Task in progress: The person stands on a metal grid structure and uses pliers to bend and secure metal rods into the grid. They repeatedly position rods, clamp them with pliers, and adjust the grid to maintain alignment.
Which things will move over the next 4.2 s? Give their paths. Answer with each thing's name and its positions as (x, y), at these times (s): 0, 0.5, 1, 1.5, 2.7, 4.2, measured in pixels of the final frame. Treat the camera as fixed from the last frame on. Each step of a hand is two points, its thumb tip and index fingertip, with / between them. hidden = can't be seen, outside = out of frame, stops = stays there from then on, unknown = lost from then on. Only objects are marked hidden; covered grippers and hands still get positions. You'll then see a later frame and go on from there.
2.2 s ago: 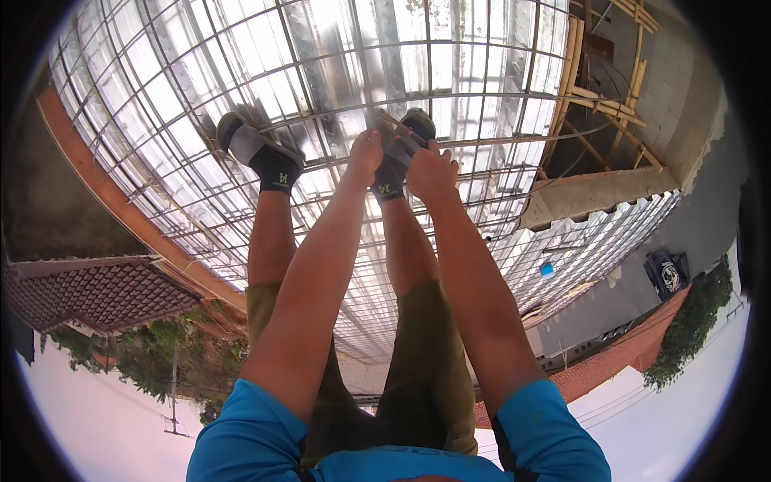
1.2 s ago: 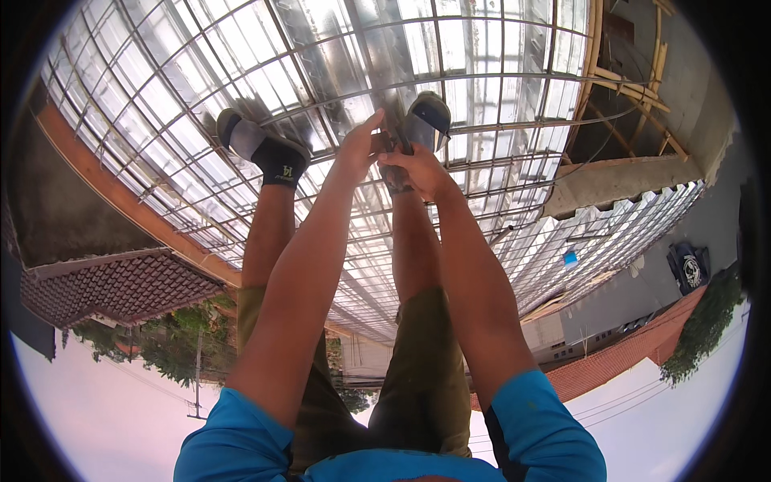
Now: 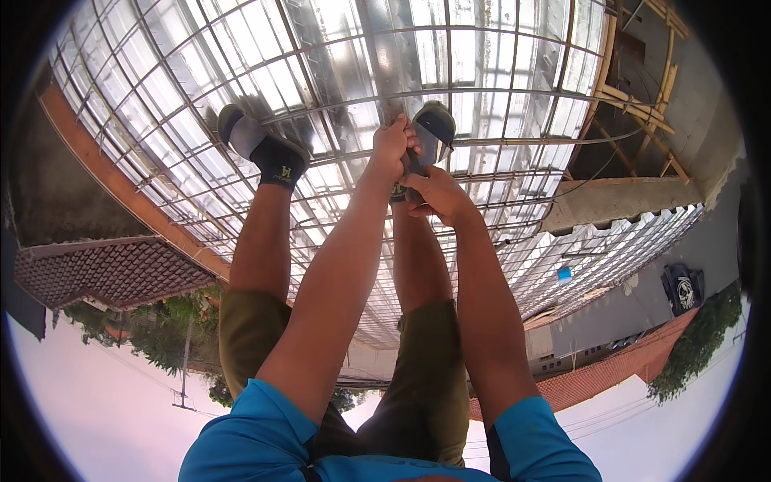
black-handled pliers: (410, 171) (408, 162) (445, 129) (443, 142) (438, 149) (455, 131)
left hand: (403, 112)/(412, 120) (405, 107)/(413, 120) (426, 97)/(432, 109) (440, 146)/(449, 129) (429, 147)/(434, 145) (453, 132)/(453, 129)
right hand: (403, 178)/(407, 179) (407, 163)/(400, 180) (459, 142)/(468, 136) (438, 156)/(445, 172) (479, 265)/(474, 254) (464, 157)/(473, 134)

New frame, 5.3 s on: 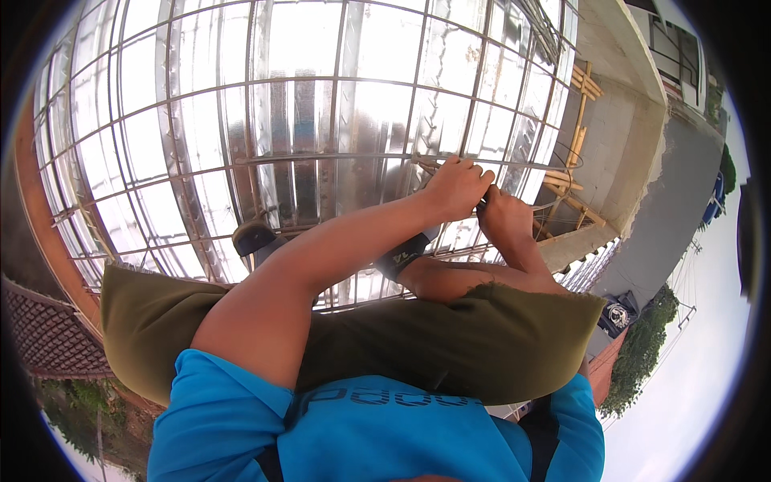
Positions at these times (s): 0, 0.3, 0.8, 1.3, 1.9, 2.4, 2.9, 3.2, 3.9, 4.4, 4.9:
black-handled pliers: (475, 193) (458, 195) (480, 187) (481, 189) (486, 175) (480, 176) (510, 134) (453, 125) (475, 86) (472, 86) (468, 87)
thin tie wire: hidden hidden hidden (542, 170) (581, 197) (577, 199) (457, 75) (441, 100) (463, 93) (461, 58) (281, 111)
left hand: (473, 196)/(484, 183) (466, 214)/(483, 196) (480, 193)/(491, 169) (477, 202)/(474, 194) (480, 189)/(486, 175) (485, 189)/(491, 166) (458, 71)/(451, 76) (441, 92)/(437, 95) (455, 83)/(457, 83) (462, 77)/(429, 52) (267, 95)/(268, 102)
right hand: (482, 210)/(492, 206) (458, 234)/(467, 223) (504, 189)/(507, 182) (494, 205)/(507, 186) (501, 188)/(504, 168) (505, 194)/(499, 161) (505, 189)/(488, 164) (458, 175)/(448, 133) (471, 115)/(491, 89) (475, 53)/(458, 39) (287, 110)/(297, 103)

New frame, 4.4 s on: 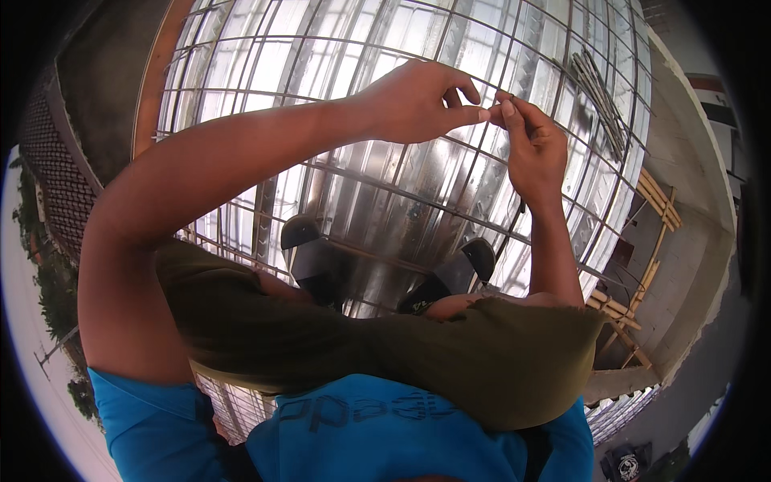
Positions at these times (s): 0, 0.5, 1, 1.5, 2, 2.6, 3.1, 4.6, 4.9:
thin tie wire: (492, 110) (346, 117) (342, 171) (334, 170) (334, 167) (336, 166) (334, 165) (344, 182) (343, 136)
left hand: (484, 121)/(469, 104) (339, 103)/(341, 112) (322, 185)/(324, 180) (332, 176)/(340, 182) (321, 179)/(321, 178) (323, 173)/(321, 176) (329, 171)/(332, 169) (336, 182)/(333, 173) (324, 166)/(323, 164)
right hand: (503, 106)/(495, 97) (347, 114)/(359, 117) (365, 159)/(357, 161) (342, 165)/(340, 157) (351, 158)/(356, 159) (344, 163)/(351, 165) (343, 189)/(340, 183) (349, 204)/(352, 196) (533, 111)/(511, 78)

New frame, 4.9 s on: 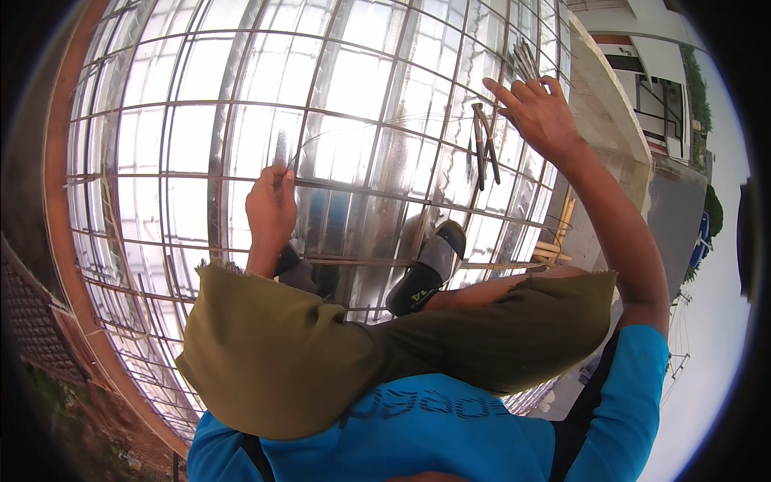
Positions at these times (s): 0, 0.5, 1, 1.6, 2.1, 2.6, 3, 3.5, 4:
black-handled pliers: (484, 145) (484, 147) (405, 122) (278, 127) (276, 163) (327, 176) (351, 190) (329, 151) (348, 147)
thin tie wire: (308, 140) (256, 132) (244, 141) (245, 139) (279, 140) (527, 89) (591, 124) (678, 201) hidden
left hand: (291, 176)/(287, 174) (269, 156)/(272, 162) (266, 164)/(268, 168) (272, 166)/(275, 169) (283, 159)/(281, 153) (354, 172)/(345, 160) (370, 183)/(369, 160) (373, 165)/(366, 154) (386, 148)/(376, 136)
right hand: (509, 111)/(492, 81) (478, 169)/(489, 160) (448, 123)/(452, 119) (312, 114)/(307, 106) (308, 141)/(325, 136) (365, 155)/(345, 136) (413, 188)/(390, 164) (388, 132)/(361, 116) (400, 134)/(388, 119)

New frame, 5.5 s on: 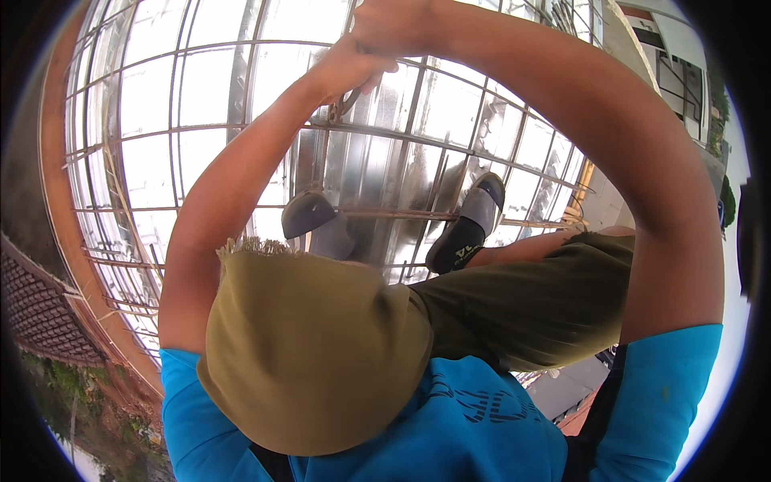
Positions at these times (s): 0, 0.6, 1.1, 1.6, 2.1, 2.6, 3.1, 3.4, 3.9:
black-handled pliers: (352, 87) (349, 97) (342, 91) (345, 93) (348, 95) (366, 98) (363, 80) (424, 53) (459, 68)
thin tie wire: hidden hidden hidden hidden hidden hidden hidden (309, 39) (432, 42)
left hand: (398, 65)/(386, 66) (415, 86)/(378, 80) (377, 69)/(373, 72) (414, 70)/(390, 51) (396, 76)/(388, 75) (417, 99)/(407, 92) (387, 86)/(371, 42) (305, 46)/(312, 56) (430, 27)/(436, 43)
right hand: (383, 39)/(390, 34) (379, 48)/(389, 39) (380, 43)/(384, 37) (378, 73)/(387, 51) (377, 50)/(382, 40) (410, 58)/(411, 52) (396, 73)/(399, 63) (446, 68)/(474, 76) (473, 129)/(468, 115)

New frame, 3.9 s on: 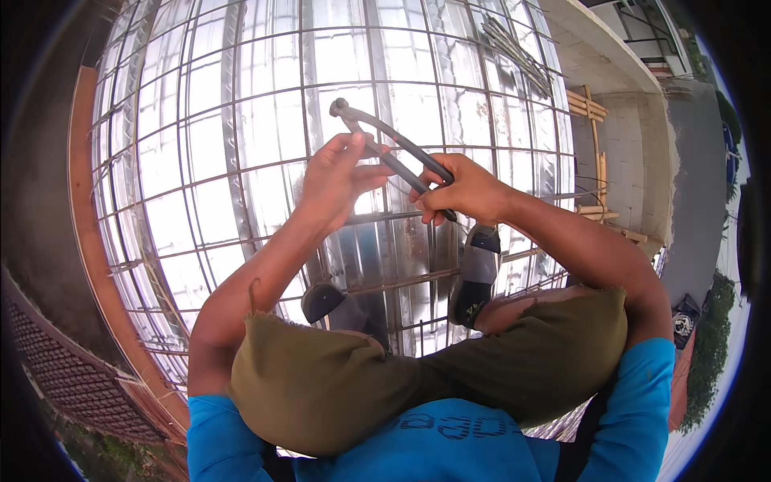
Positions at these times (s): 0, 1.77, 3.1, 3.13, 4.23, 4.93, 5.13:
black-handled pliers: (393, 153) (538, 247) hidden hidden (527, 242) stops
thin tie wire: (364, 140) (639, 15) (525, 190) (520, 193) (388, 213) (395, 222) (401, 227)
left hand: (356, 129)/(369, 137) (648, 6)/outside (510, 187)/(499, 171) (502, 191)/(492, 177) (365, 208)/(373, 198) (385, 214)/(379, 210) (388, 217)/(385, 211)
right hand: (420, 204)/(417, 189) (537, 261)/(543, 259) (545, 212)/(537, 192) (539, 216)/(530, 196) (408, 229)/(396, 221) (409, 230)/(404, 228) (417, 238)/(413, 236)

